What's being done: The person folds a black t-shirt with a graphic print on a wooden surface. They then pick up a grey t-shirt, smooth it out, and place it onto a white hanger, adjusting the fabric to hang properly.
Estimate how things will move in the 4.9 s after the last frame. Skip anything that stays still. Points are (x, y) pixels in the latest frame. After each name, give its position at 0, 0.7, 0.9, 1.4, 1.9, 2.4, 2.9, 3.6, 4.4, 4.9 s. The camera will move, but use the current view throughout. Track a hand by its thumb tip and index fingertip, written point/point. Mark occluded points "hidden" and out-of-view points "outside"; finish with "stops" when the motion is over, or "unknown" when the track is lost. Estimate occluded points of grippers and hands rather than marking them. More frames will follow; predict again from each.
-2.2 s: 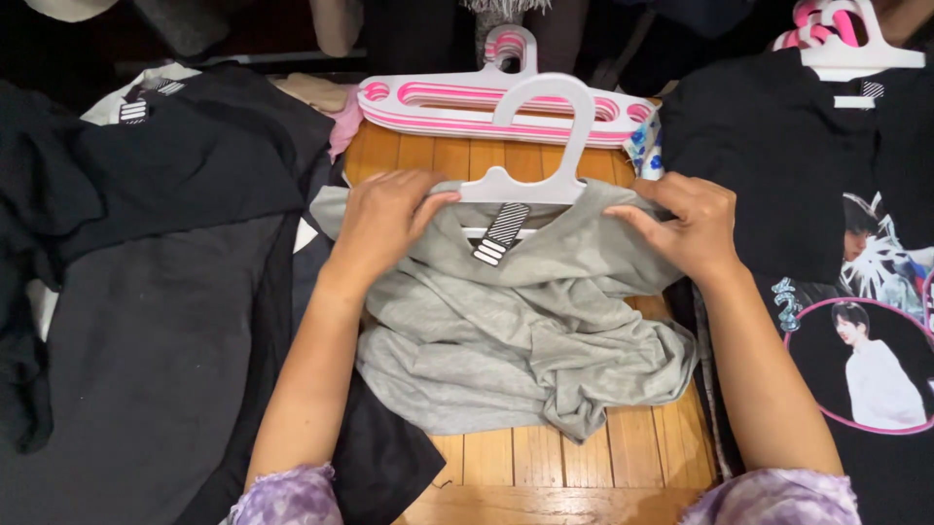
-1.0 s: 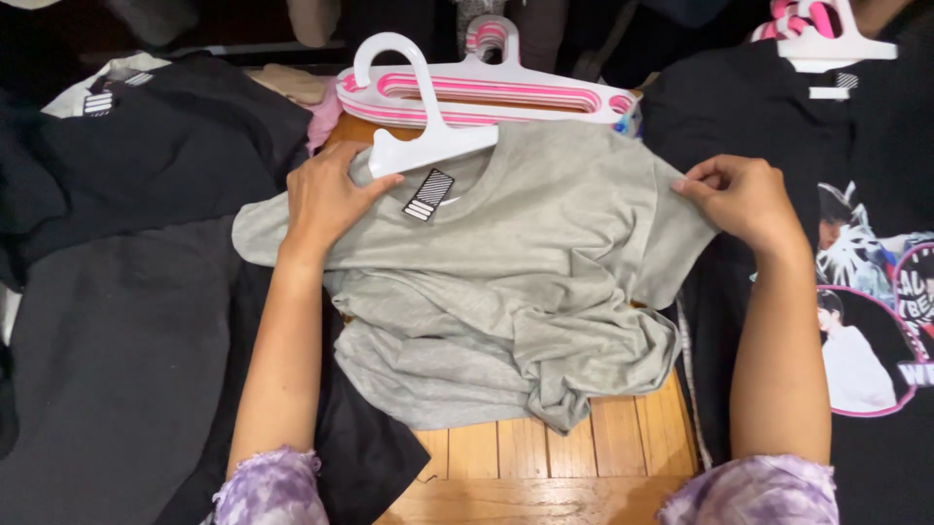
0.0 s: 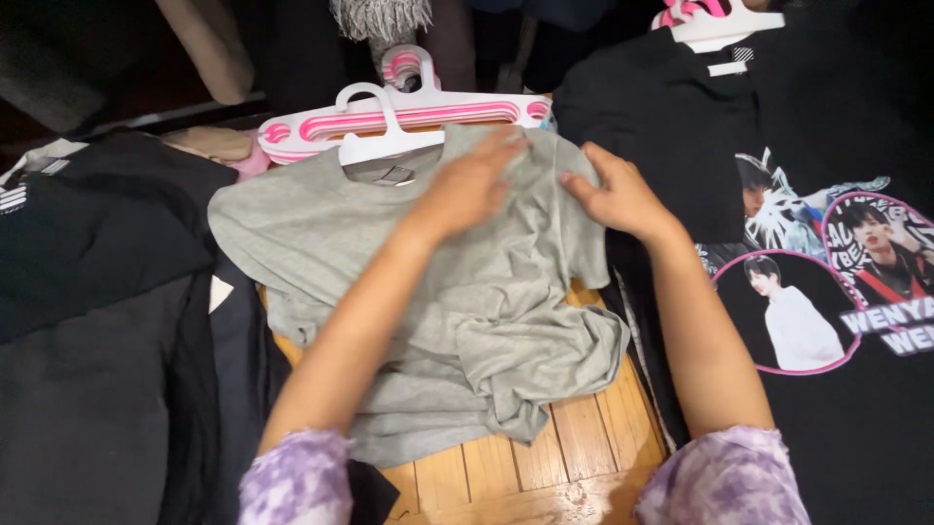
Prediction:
grey t-shirt: (438, 280) (460, 289) (452, 293) (452, 294) (445, 285) (476, 259) (473, 269) (470, 269) (461, 258) (454, 257)
white plastic hanger: (393, 143) (393, 143) (393, 143) (393, 143) (393, 143) (380, 125) (405, 144) (414, 140) stops
left hand: (503, 187)/(528, 141) (584, 194)/(605, 184) (614, 219)/(608, 199) (597, 185)/(602, 170) (495, 192)/(490, 172) (514, 117)/(488, 98) (483, 161)/(484, 130) (351, 286)/(335, 289) (301, 305)/(249, 326) (205, 237)/(212, 243)
right hand: (562, 179)/(571, 170) (699, 189)/(689, 217) (668, 233)/(667, 231) (695, 207)/(710, 208) (688, 212)/(714, 201) (785, 146)/(801, 149) (684, 197)/(687, 195) (570, 240)/(571, 246) (613, 176)/(645, 209) (657, 161)/(662, 168)

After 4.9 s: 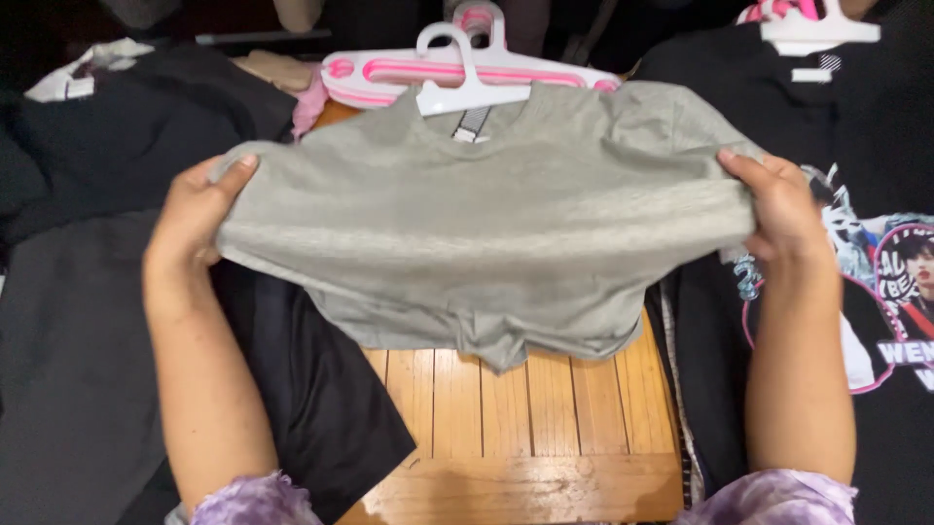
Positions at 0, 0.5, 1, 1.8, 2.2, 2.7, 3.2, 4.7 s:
grey t-shirt: (496, 219) (479, 219) (482, 222) (493, 216) (480, 220) (503, 203) (489, 220) (494, 168)
left hand: (255, 159)/(259, 166) (306, 208)/(243, 174) (288, 179)/(298, 170) (328, 214)/(320, 224) (324, 190)/(320, 198) (223, 131)/(225, 155) (384, 266)/(387, 260) (217, 191)/(224, 161)
right hand: (718, 155)/(722, 163) (653, 225)/(648, 216) (633, 192)/(632, 196) (652, 203)/(645, 193) (592, 231)/(592, 226) (786, 126)/(799, 131) (581, 291)/(575, 290) (754, 142)/(757, 136)

